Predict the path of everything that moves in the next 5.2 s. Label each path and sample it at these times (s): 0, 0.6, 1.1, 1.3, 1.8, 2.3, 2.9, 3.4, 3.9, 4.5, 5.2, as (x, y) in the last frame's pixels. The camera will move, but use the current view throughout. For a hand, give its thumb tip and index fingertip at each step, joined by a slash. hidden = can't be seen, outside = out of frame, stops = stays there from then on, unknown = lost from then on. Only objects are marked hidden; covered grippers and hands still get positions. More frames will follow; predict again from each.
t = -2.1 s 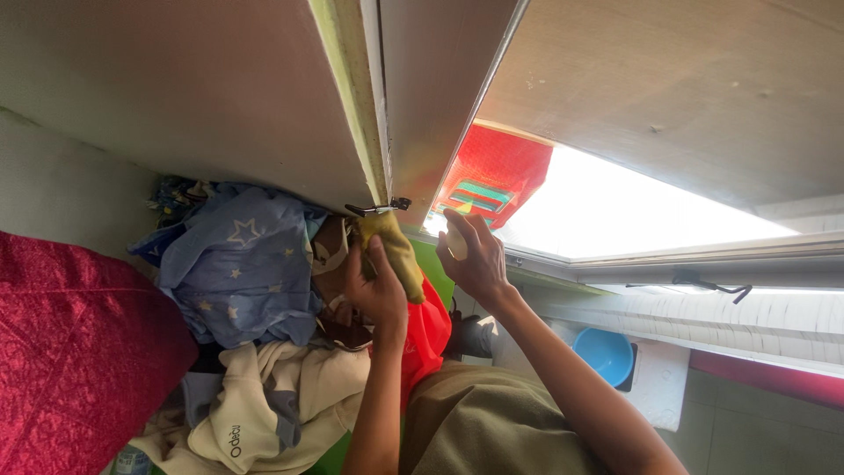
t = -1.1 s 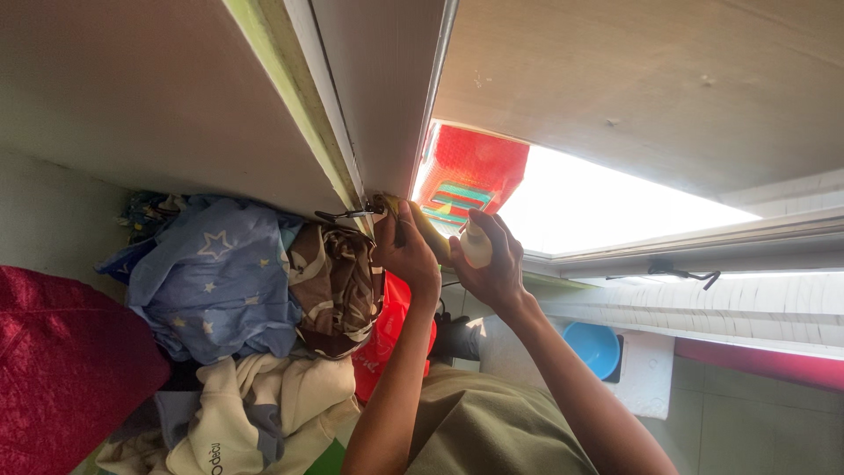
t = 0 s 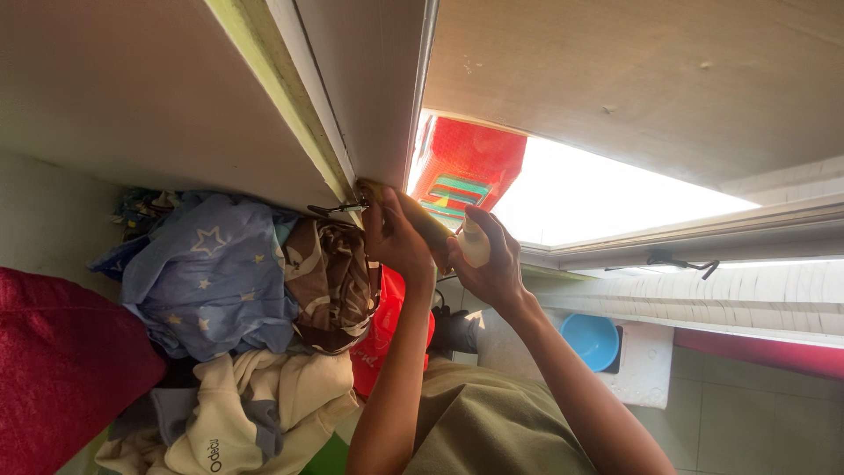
yellow cleaning cloth: (415, 219) (420, 220) (437, 236) (433, 231) (403, 219) (415, 227) (415, 233) (414, 238) (414, 239) (418, 234) (420, 223)
white spray bottle: (475, 243) (477, 241) (479, 238) (483, 237) (483, 235) (478, 234) (481, 231) (482, 228) (489, 224) stops
left hand: (387, 193)/(389, 188) (397, 196)/(398, 192) (422, 205)/(412, 190) (413, 209)/(405, 196) (381, 194)/(376, 182) (398, 201)/(390, 190) (395, 208)/(390, 198) (393, 212)/(388, 203) (390, 213)/(381, 207) (387, 206)/(384, 197) (396, 198)/(383, 185)
right hand: (450, 240)/(471, 207) (454, 237)/(477, 203) (456, 235)/(479, 200) (460, 235)/(483, 198) (459, 233)/(482, 196) (454, 231)/(477, 194) (455, 226)/(480, 190) (457, 225)/(483, 189) (463, 222)/(489, 186) stops

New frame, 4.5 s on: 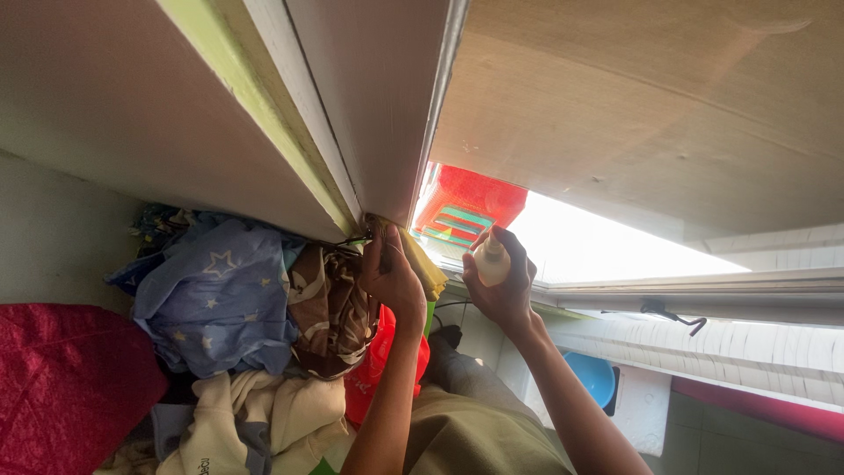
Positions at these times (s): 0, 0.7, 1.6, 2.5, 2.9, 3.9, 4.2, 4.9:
yellow cleaning cloth: (418, 263) (423, 253) (422, 254) (419, 249) (419, 245) (417, 250) stops
left hand: (391, 232)/(389, 222) (402, 226)/(390, 213) (408, 227)/(402, 220) (394, 224)/(389, 218) (403, 218)/(397, 215) (400, 225)/(392, 218) stops

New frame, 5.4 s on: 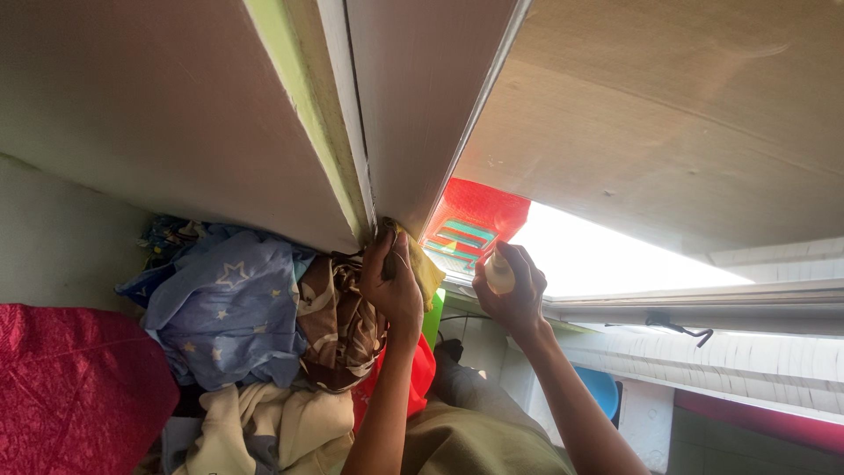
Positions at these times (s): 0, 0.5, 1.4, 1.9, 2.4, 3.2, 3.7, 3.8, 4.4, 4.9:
yellow cleaning cloth: (423, 267) (421, 263) (420, 264) (427, 259) (425, 266) (425, 270) (422, 279) (425, 281) (459, 306) (461, 305)
white spray bottle: (498, 273) (498, 276) (497, 278) (496, 275) (499, 270) (500, 268) (500, 273) (502, 274) (519, 282) (521, 287)
left hand: (401, 240)/(394, 229) (400, 238)/(394, 228) (397, 240)/(392, 235) (410, 231)/(405, 227) (413, 236)/(409, 232) (415, 243)/(414, 238) (408, 253)/(404, 244) (409, 253)/(405, 244) (445, 262)/(438, 251) (443, 290)/(438, 284)
right hand: (480, 262)/(499, 240) (480, 265)/(499, 243) (477, 268)/(498, 247) (478, 265)/(496, 243) (481, 260)/(500, 235) (481, 259)/(500, 232) (480, 265)/(497, 239) (482, 267)/(499, 241) (496, 278)/(513, 246) (499, 284)/(509, 256)

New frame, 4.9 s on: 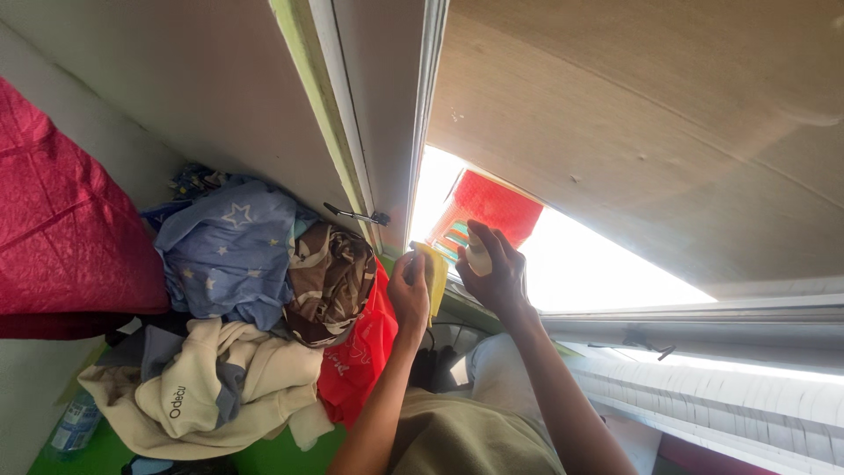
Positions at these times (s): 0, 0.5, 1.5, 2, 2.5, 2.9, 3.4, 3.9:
yellow cleaning cloth: (434, 276) (448, 282) (578, 469) outside outside outside outside outside
white spray bottle: (479, 255) (500, 267) (590, 466) outside outside outside outside outside
left hand: (419, 257)/(418, 253) (440, 272)/(436, 266) (584, 445)/(579, 426) outside/(604, 469) (546, 471)/(547, 451) (468, 454)/(471, 436) (406, 449)/(410, 428) (378, 448)/(383, 430)
right hand: (461, 249)/(471, 221) (477, 269)/(495, 224) (575, 440)/(580, 417) (593, 472)/(593, 448) outside outside outside outside

